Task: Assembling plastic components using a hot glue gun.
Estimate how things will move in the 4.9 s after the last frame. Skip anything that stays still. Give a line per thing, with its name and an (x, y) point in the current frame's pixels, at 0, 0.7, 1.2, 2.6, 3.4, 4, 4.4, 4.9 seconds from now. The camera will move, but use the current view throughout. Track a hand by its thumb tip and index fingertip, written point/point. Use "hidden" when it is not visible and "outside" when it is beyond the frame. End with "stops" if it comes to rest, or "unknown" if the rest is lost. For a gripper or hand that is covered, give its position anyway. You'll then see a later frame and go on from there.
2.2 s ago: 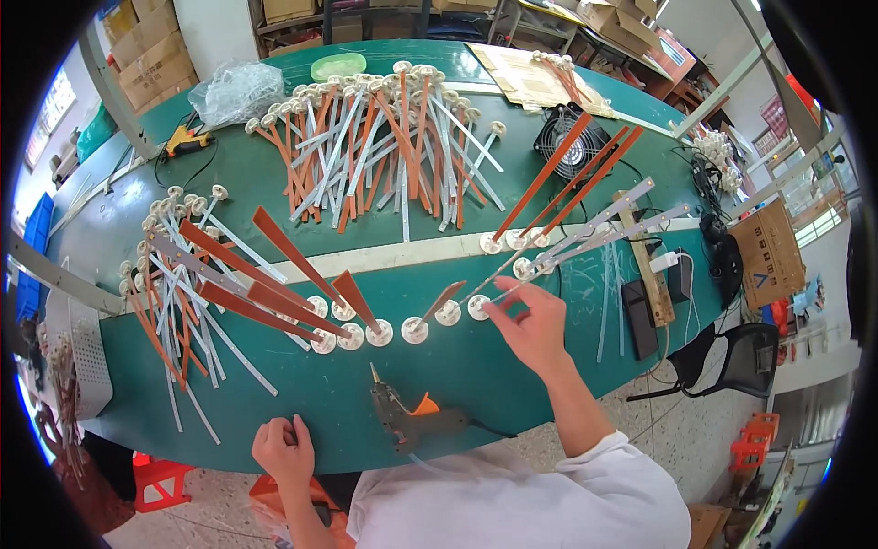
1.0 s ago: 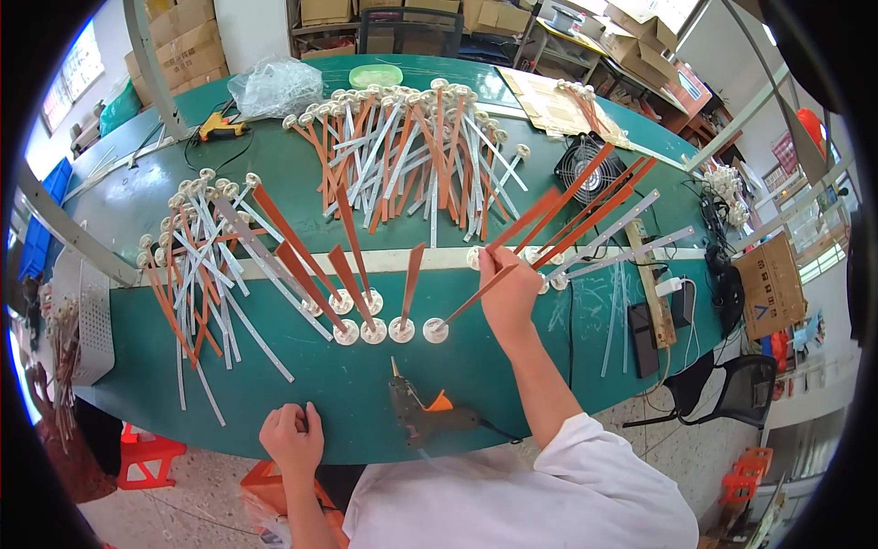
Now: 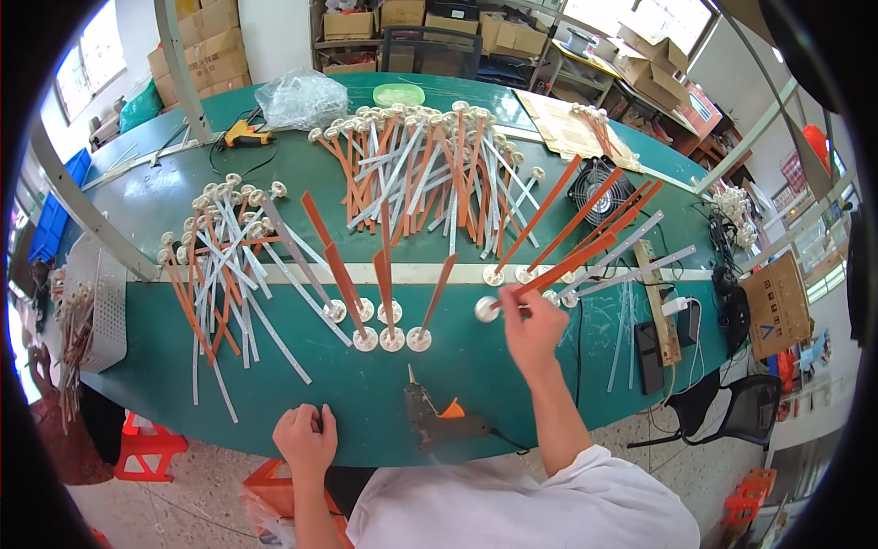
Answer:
orange strip with white round base: (546, 277) (544, 258) stops
dark hot glue gun with orange trigger: (435, 420) (441, 422) (465, 390) (451, 388) stops
pair of white strips with round bases: hidden (204, 359) (204, 359) (204, 359) (211, 363) (132, 395) (126, 438) (142, 405)
left hand: (325, 408)/(318, 424) (333, 406)/(326, 419) (330, 406)/(321, 419) (188, 339)/(180, 333) (216, 318)/(213, 315) (150, 399)/(153, 396) (133, 426)/(134, 422) (130, 387)/(135, 389)
right hand: (502, 294)/(505, 292) (492, 430)/(476, 392) (501, 403)/(488, 374) (222, 325)/(229, 317) (238, 314)/(237, 308) (241, 321)/(244, 311) (240, 320)/(246, 308) (249, 311)/(254, 305)

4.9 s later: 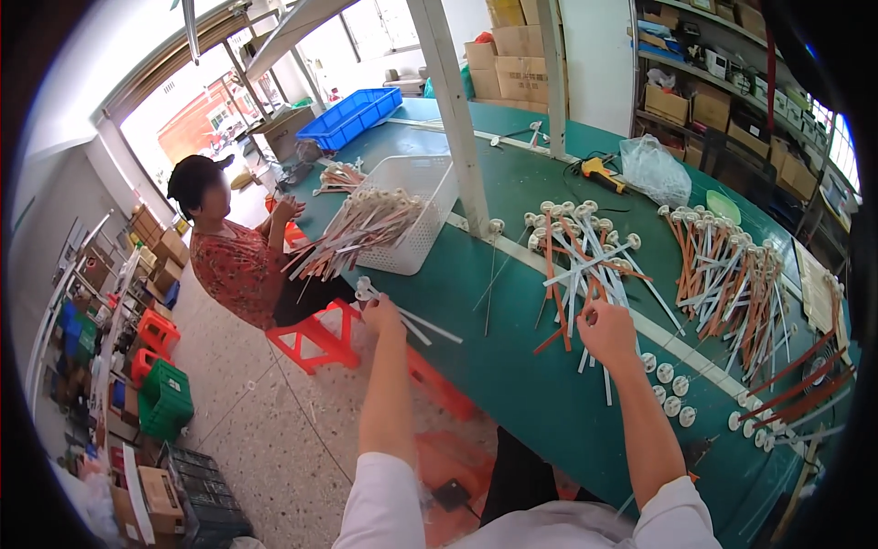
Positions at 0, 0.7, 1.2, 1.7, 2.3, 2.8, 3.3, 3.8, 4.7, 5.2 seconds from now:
pair of white strips with round bases: (405, 316) (435, 295) (435, 295) (435, 295) (435, 295) (435, 295) (435, 295) (435, 295) hidden hidden
bunch of orange and white strips with round bases: (582, 261) (582, 261) (582, 261) (581, 250) (575, 249) (574, 248) (566, 247) (563, 248) (556, 251) (546, 257)
left hand: (387, 292)/(388, 296) (437, 270)/(419, 270) (538, 269)/(515, 273) (558, 260)/(543, 274) (529, 275)/(521, 257) (552, 307)/(583, 283) (556, 311)/(585, 290) (543, 291)/(565, 284) (549, 289)/(555, 279) (593, 288)/(592, 296)
right hand: (588, 319)/(592, 317) (595, 277)/(610, 276) (580, 282)/(599, 299) (523, 306)/(544, 289) (589, 294)/(590, 292) (587, 290)/(591, 288) (598, 289)/(599, 289) (585, 281)/(589, 278) (587, 291)/(600, 291) (599, 290)/(597, 295)

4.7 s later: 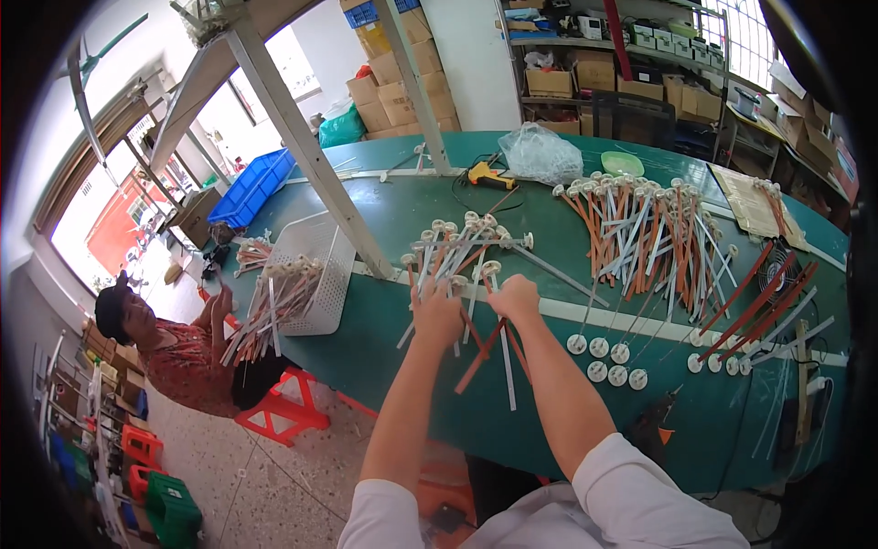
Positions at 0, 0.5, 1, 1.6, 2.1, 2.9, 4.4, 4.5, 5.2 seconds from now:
single orange strip: (479, 357) (472, 353) (363, 257) (187, 397) (215, 408) (217, 378) hidden hidden hidden
left hand: (460, 309)/(463, 298) (501, 294)/(503, 302) (379, 264)/(385, 265) (196, 398)/(200, 391) (229, 417)/(234, 415) (308, 402)/(299, 396) (443, 307)/(433, 303) (442, 309)/(433, 305) (487, 284)/(486, 267)
right hand: (496, 298)/(511, 294) (509, 293)/(511, 297) (502, 296)/(502, 299) (502, 291)/(505, 299) (503, 292)/(507, 301) (488, 288)/(495, 291) (466, 248)/(462, 244) (465, 249)/(461, 246) (446, 183)/(456, 180)

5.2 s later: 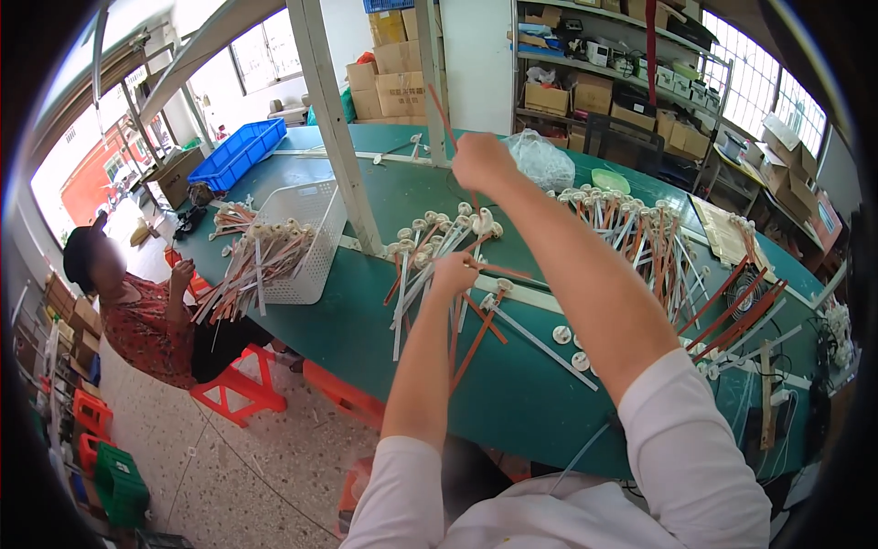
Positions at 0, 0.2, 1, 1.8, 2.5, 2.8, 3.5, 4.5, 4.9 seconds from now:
left hand: (475, 271)/(474, 254) (465, 295)/(468, 280) (388, 347)/(397, 330) (408, 291)/(388, 293) (437, 292)/(419, 294) (434, 287)/(420, 285) (434, 270)/(434, 275) (441, 282)/(433, 275) (437, 281)/(433, 276)
right hand: (459, 164)/(468, 163) (449, 138)/(458, 144) (461, 253)/(455, 238) (431, 275)/(454, 267) (448, 279)/(458, 265) (449, 274)/(466, 258) (430, 267)/(449, 264) (512, 262)/(511, 259) (471, 268)/(475, 262)

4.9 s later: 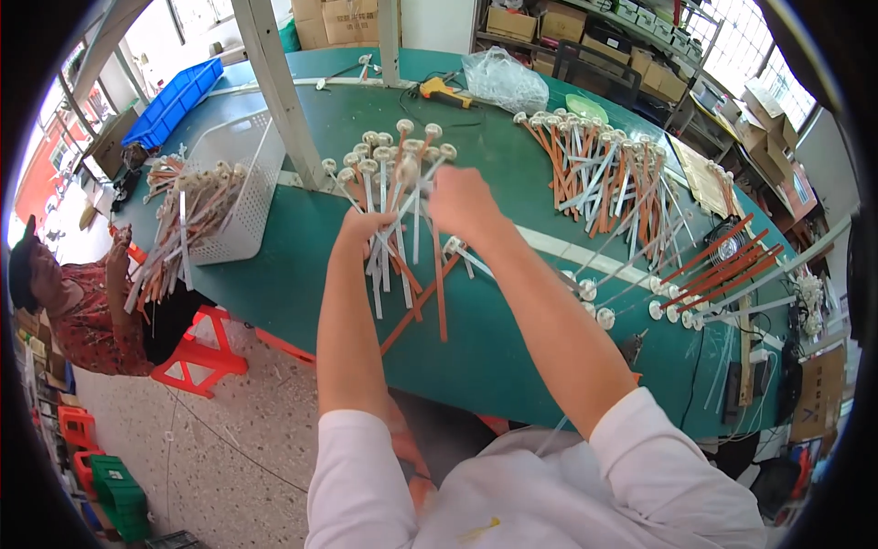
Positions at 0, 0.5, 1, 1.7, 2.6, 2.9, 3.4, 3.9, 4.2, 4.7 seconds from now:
bunch of orange and white strips with round bases: (388, 206) (393, 204) (390, 201) (393, 208) (407, 204) (406, 200) (409, 197) (400, 198) (399, 202) (382, 168)
left hand: (398, 215)/(393, 209) (401, 217)/(394, 211) (402, 214)/(393, 210) (400, 221)/(393, 212) (390, 182)/(399, 191) (400, 182)/(405, 189) (421, 193)/(417, 186) (415, 203)/(409, 192) (418, 221)/(404, 200) (410, 220)/(392, 191)
right hand: (440, 199)/(444, 192) (488, 266)/(489, 260) (436, 271)/(456, 259) (431, 207)/(453, 176) (409, 182)/(432, 196) (408, 183)/(423, 191) (411, 185)/(415, 179) (405, 187)/(422, 178) (403, 200)/(426, 176) (403, 211)/(406, 154)

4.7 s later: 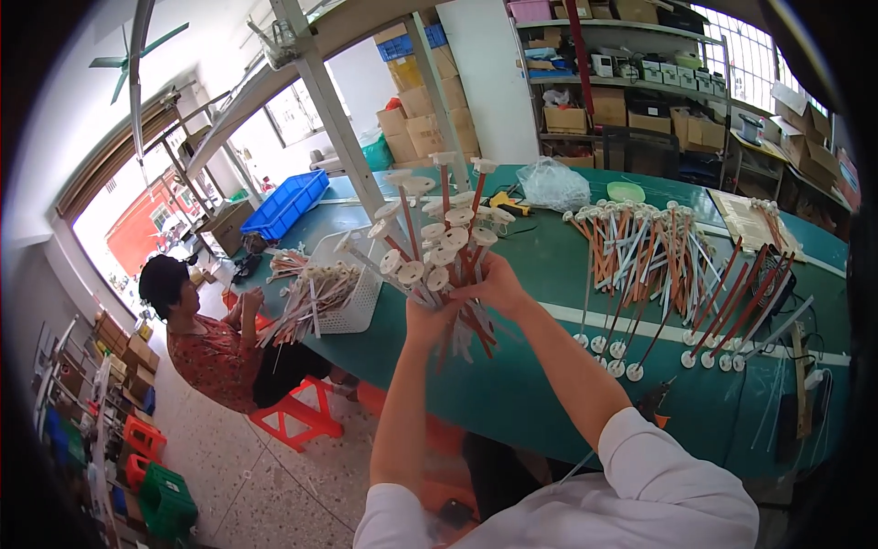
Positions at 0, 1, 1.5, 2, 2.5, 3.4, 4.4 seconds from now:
bunch of orange and white strips with round bases: (444, 268) (429, 275) (432, 279) (431, 282) (442, 280) (386, 330) (413, 324)
left hand: (465, 301)/(453, 282) (441, 294)/(426, 258) (441, 292)/(427, 259) (439, 296)/(422, 256) (462, 291)/(444, 258) (421, 356)/(415, 322) (455, 342)/(461, 324)
right hand: (457, 294)/(459, 259) (443, 299)/(425, 265) (444, 301)/(426, 271) (440, 295)/(431, 272) (437, 291)/(425, 256) (431, 329)/(413, 320) (480, 343)/(455, 324)

